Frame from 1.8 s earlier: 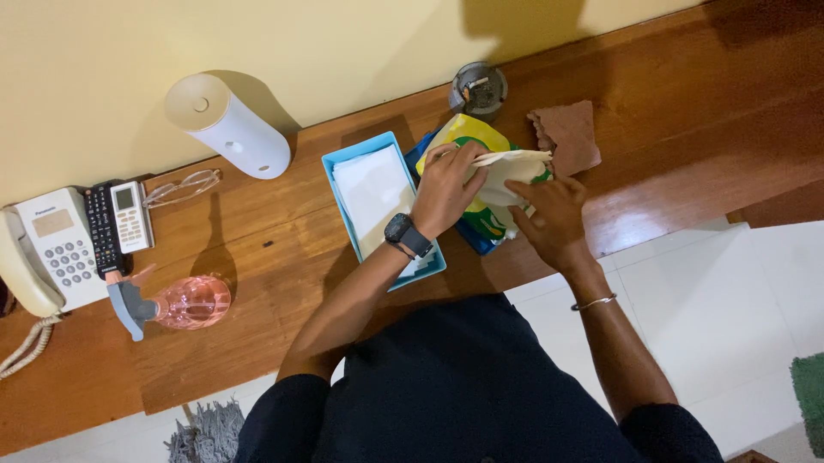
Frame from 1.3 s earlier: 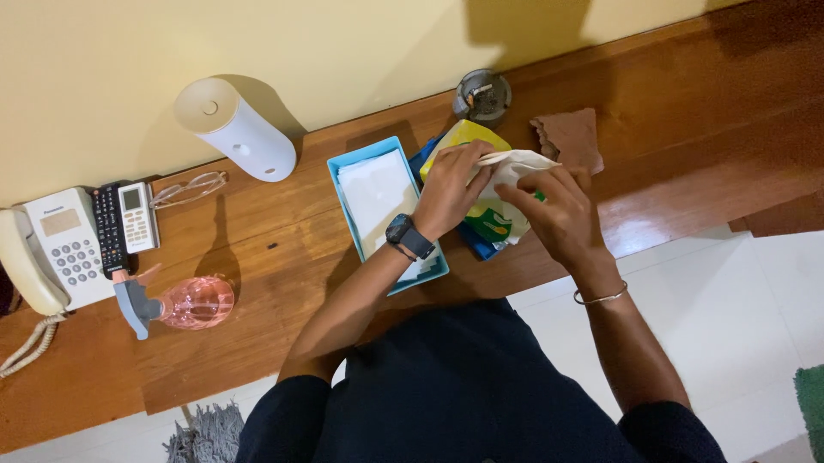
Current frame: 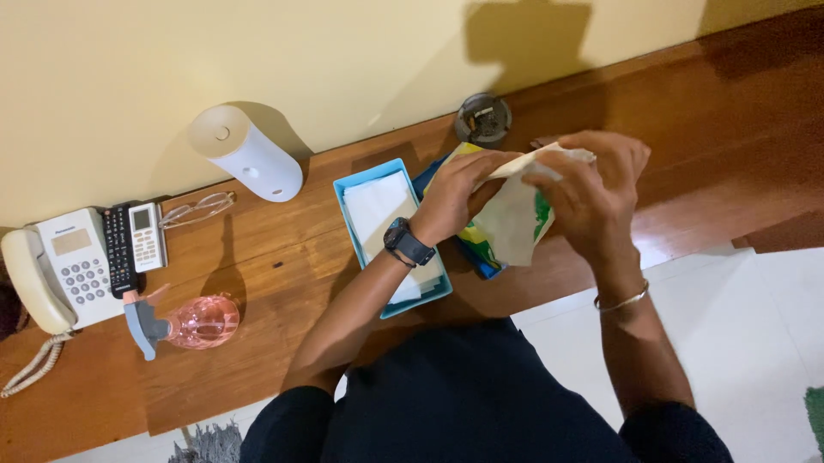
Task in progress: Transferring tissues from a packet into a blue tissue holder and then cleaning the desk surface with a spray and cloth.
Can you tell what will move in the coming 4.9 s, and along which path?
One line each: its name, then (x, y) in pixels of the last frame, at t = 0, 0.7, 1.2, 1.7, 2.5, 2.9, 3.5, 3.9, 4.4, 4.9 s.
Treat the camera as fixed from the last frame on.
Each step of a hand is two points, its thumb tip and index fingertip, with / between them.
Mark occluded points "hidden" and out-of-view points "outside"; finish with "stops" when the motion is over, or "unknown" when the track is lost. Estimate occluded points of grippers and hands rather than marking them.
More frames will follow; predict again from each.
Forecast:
yellow and green tissue packet: (489, 219) (476, 223) (472, 220) (451, 173) stops
bunch of white tissues: (525, 177) (518, 135) (521, 108) (517, 100) (508, 166) (510, 152) (509, 151) (512, 154) (498, 156) (440, 194)
left hand: (497, 185)/(515, 154) (489, 143)/(500, 102) (486, 112)/(497, 71) (483, 98)/(486, 62) (477, 143)/(493, 140) (485, 156)/(498, 151) (488, 156)/(506, 155) (472, 144)/(490, 153) (468, 152)/(496, 150) (393, 161)/(423, 161)
right hand: (527, 177)/(545, 158) (526, 220)/(548, 186) (527, 217)/(543, 189) (531, 192)/(557, 167) (523, 158)/(543, 129) (502, 166)/(524, 139) (510, 165)/(511, 149) (483, 182)/(485, 161) (501, 192)/(513, 153) (474, 207)/(468, 198)

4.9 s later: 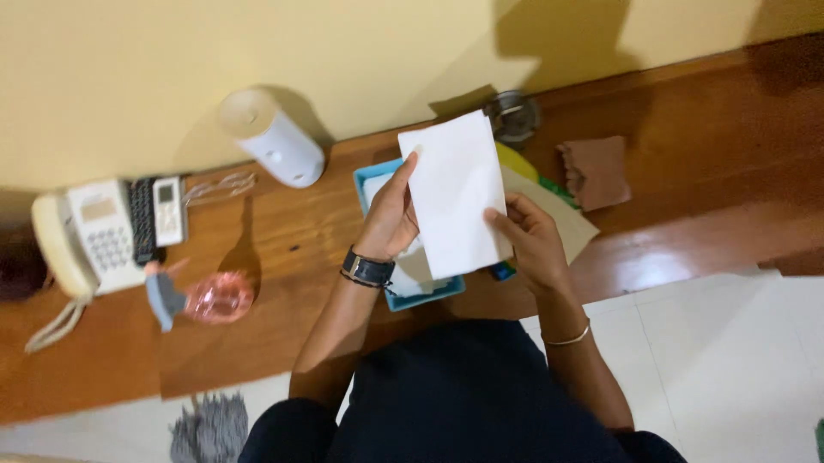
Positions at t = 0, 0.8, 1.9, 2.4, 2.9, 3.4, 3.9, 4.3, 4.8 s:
bunch of white tissues: (456, 193) (401, 219) (401, 221) (399, 218) (400, 207) stops
bunch of white tissues: (556, 219) (556, 219) (556, 219) (556, 219) (556, 219) (543, 199) (544, 195) (539, 198) (525, 206)
left hand: (410, 157)/(440, 159) (386, 232)/(369, 197) (408, 253)/(393, 215) (410, 252)/(395, 216) (461, 227)/(466, 204) (518, 220)/(513, 216) (505, 207)/(527, 201) (495, 201)/(506, 198) (490, 208)/(490, 211)
right hand: (490, 210)/(485, 200) (421, 237)/(429, 204) (410, 253)/(404, 218) (410, 258)/(407, 219) (522, 234)/(525, 216) (533, 244)/(537, 229) (535, 243)/(534, 230) (538, 251)/(535, 243) (516, 255)/(517, 237)

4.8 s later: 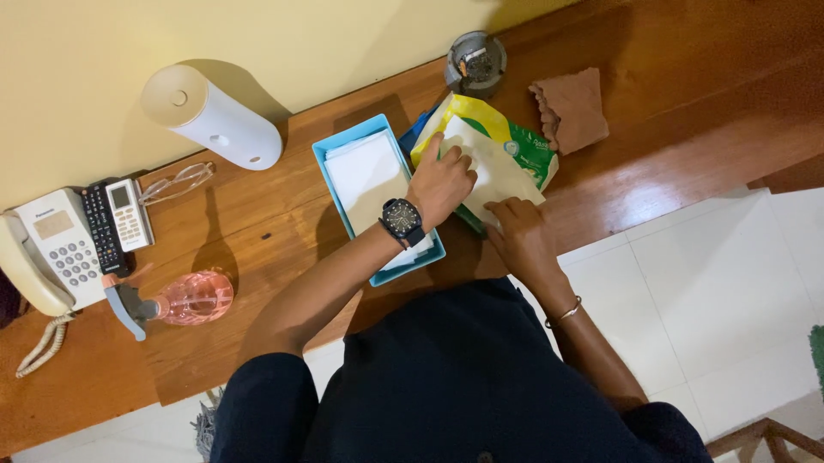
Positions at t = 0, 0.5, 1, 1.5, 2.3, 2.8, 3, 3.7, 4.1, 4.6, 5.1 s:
left hand: (459, 179)/(461, 182) (461, 179)/(468, 179) (463, 180)/(477, 164) (462, 174)/(473, 150) (461, 169)/(466, 143) (458, 168)/(461, 142) (455, 166)/(463, 148) (460, 169)/(466, 159) (465, 177)/(473, 169) stops
right hand: (489, 225)/(488, 207) (513, 182)/(515, 157) (517, 149)/(529, 126) (521, 182)/(524, 171) (517, 184)/(524, 167) (508, 195)/(510, 188) (503, 204)/(506, 194) (486, 207)/(487, 185) (495, 198)/(492, 182) (484, 207)/(485, 200) (493, 196)/(494, 192)

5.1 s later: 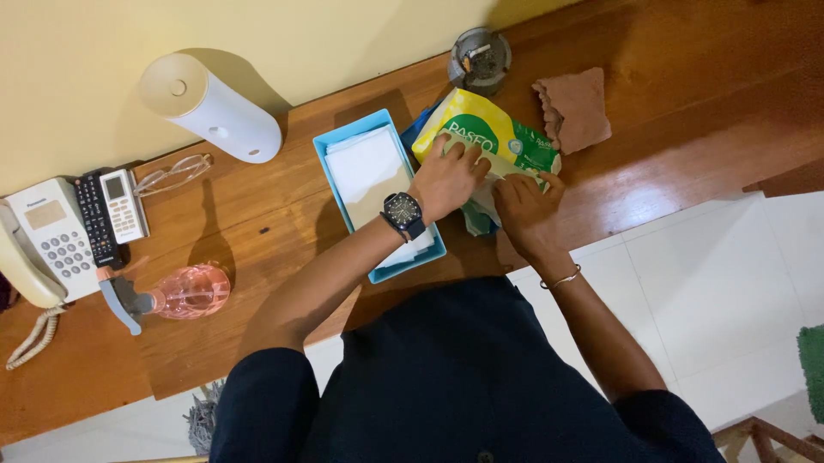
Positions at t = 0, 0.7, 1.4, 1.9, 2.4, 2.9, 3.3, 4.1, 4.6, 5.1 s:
bunch of white tissues: (494, 171) (496, 172) (500, 181) (510, 185) (516, 162) (538, 153) (548, 166) (525, 145) (540, 169) (439, 164)
left hand: (477, 177)/(476, 170) (465, 175)/(467, 177) (465, 171)/(480, 161) (485, 174)/(502, 166) (488, 170)/(502, 148) (495, 157)/(513, 127) (506, 156)/(515, 125) (498, 136)/(509, 126) (509, 176)/(525, 151) (419, 167)/(420, 142)
right hand: (498, 193)/(498, 189) (504, 201)/(504, 194) (517, 198)/(521, 177) (517, 197)/(521, 170) (533, 178)/(542, 164) (549, 175)/(590, 123) (565, 200)/(607, 150) (548, 150)/(571, 100) (563, 182)/(597, 120) (474, 157)/(472, 140)

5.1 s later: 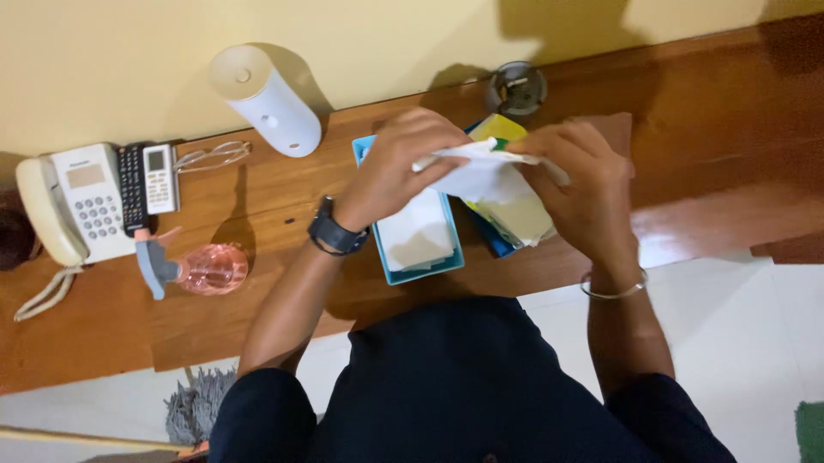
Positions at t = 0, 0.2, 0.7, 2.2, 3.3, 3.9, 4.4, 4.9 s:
bunch of white tissues: (483, 165) (433, 129) (392, 180) (402, 199) (406, 204) (402, 204) (401, 193) (404, 184)
bunch of white tissues: (521, 216) (521, 216) (521, 216) (521, 216) (521, 216) (521, 216) (521, 216) (522, 188)
left hand: (462, 165)/(467, 143) (401, 132)/(410, 111) (381, 214)/(390, 209) (393, 220)/(382, 182) (397, 258)/(385, 176) (404, 273)/(397, 199) (420, 253)/(402, 195) (511, 220)/(516, 198)
right hand: (517, 162)/(519, 145) (469, 123)/(457, 112) (433, 214)/(420, 206) (417, 210)/(419, 173) (415, 237)/(410, 180) (425, 249)/(414, 205) (420, 210)/(408, 186) (544, 207)/(544, 199)

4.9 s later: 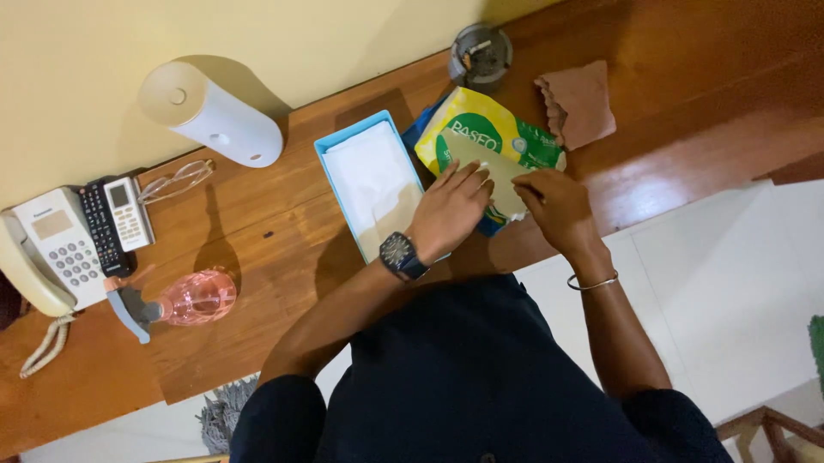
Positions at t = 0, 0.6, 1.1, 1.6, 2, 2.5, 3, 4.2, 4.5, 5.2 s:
bunch of white tissues: (492, 174) (489, 172) (490, 172) (491, 169) (491, 169) (493, 171) (504, 171) (500, 158) (501, 156) (505, 152)
left hand: (488, 206)/(489, 183) (507, 214)/(482, 211) (479, 200)/(485, 195) (485, 196)/(491, 189) (485, 195)/(491, 188) (492, 189)/(503, 176) (487, 180)/(494, 165) (501, 194)/(497, 163) (488, 174)/(490, 157) (493, 183)/(500, 160)
right hand: (519, 188)/(518, 180) (510, 215)/(508, 191) (514, 212)/(511, 198) (507, 214)/(507, 194) (506, 216)/(506, 198) (515, 195)/(515, 181) (525, 186)/(531, 160) (532, 145)/(535, 145) (519, 158)/(536, 145) (520, 171)/(546, 132)

